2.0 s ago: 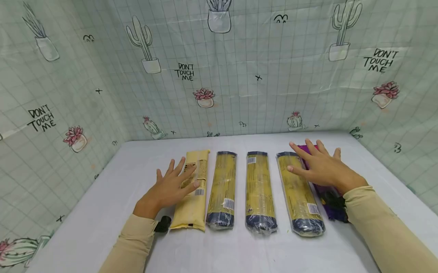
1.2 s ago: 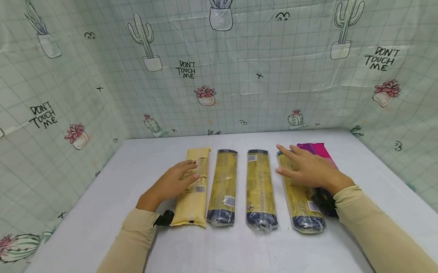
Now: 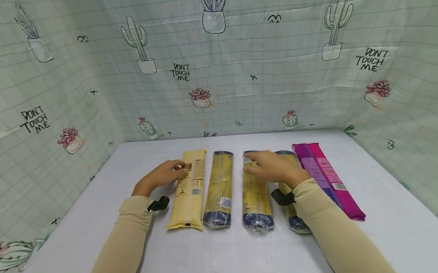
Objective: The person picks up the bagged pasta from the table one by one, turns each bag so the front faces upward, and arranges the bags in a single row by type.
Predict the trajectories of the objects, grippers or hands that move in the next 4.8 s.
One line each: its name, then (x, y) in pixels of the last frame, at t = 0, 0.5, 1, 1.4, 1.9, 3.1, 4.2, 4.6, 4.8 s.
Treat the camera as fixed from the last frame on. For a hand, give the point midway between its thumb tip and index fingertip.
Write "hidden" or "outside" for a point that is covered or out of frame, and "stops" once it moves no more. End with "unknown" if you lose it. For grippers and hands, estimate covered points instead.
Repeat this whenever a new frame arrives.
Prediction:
opaque yellow pasta bag: (190, 188) (190, 188) (190, 188) (190, 188) (190, 188) (188, 187) (187, 183) (184, 178) (184, 177)
left hand: (190, 166) (188, 165) (188, 164) (188, 163) (192, 168) (189, 158) (184, 154) (180, 152) (179, 150)
right hand: (244, 161) (218, 171) (203, 185) (190, 200) (185, 221) (187, 213) (179, 209) (179, 206) (181, 205)

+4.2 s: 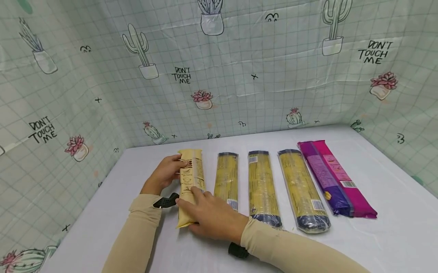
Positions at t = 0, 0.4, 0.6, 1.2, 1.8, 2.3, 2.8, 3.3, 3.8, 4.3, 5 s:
opaque yellow pasta bag: (192, 186) (188, 181) (188, 179) (187, 171) (188, 169) (193, 171) (195, 171) (197, 168) stops
left hand: (189, 157) (184, 155) (183, 153) (185, 143) (182, 144) (185, 146) stops
right hand: (185, 211) (184, 209) (186, 207) (190, 202) (193, 200) (197, 196) (198, 191) (200, 186) (201, 182) (200, 183) (197, 189)

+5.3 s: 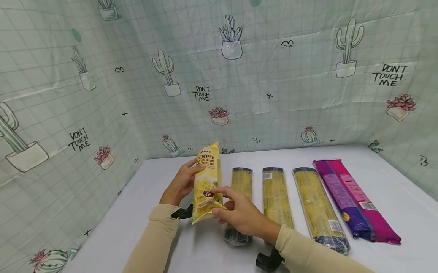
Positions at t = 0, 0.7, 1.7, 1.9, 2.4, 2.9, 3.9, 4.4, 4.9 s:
opaque yellow pasta bag: (207, 182) (206, 180) (207, 182) (209, 184) (206, 187) (206, 192) stops
left hand: (204, 160) (199, 159) (204, 160) (205, 162) (203, 167) (203, 172) (203, 171) stops
right hand: (212, 198) (214, 196) (210, 203) (212, 201) (208, 201) (206, 206) (208, 207) (207, 207) (211, 206)

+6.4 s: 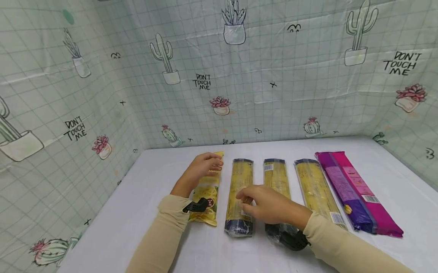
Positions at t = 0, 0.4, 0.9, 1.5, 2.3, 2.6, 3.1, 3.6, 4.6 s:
clear spaghetti bag with navy ends: (241, 196) (241, 196) (241, 196) (241, 196) (241, 195) (241, 193) (241, 191) (241, 186) (239, 174)
left hand: (223, 158) (232, 159) (235, 159) (236, 160) (239, 165) (238, 165) (240, 167) (237, 161) (231, 149)
right hand: (239, 200) (240, 204) (240, 208) (239, 219) (241, 220) (241, 221) (243, 222) (247, 219) (250, 207)

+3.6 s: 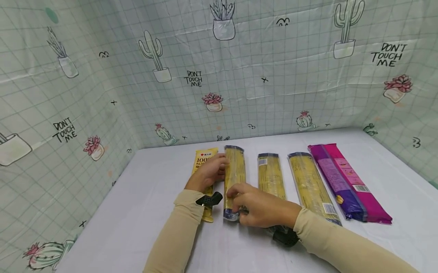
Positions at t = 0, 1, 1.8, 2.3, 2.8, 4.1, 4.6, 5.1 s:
clear spaghetti bag with navy ends: (235, 181) (232, 170) (222, 160) (223, 157) (225, 155) (226, 149) stops
left hand: (231, 157) (225, 146) (209, 139) (209, 137) (212, 138) (215, 135) (222, 138) (221, 135)
right hand: (241, 213) (244, 201) (239, 186) (238, 183) (240, 178) (239, 173) stops

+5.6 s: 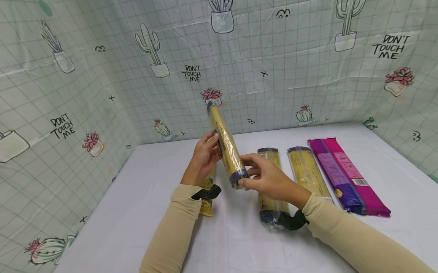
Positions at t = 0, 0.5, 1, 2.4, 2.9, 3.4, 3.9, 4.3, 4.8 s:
clear spaghetti bag with navy ends: (227, 145) (225, 144) (228, 149) (227, 154) (227, 155) (231, 159) (235, 161) (236, 164) (234, 167)
left hand: (220, 132) (218, 131) (224, 135) (222, 141) (222, 141) (226, 143) (229, 150) (234, 156) (233, 162)
right hand: (239, 170) (239, 168) (237, 175) (234, 179) (234, 171) (238, 171) (239, 172) stops

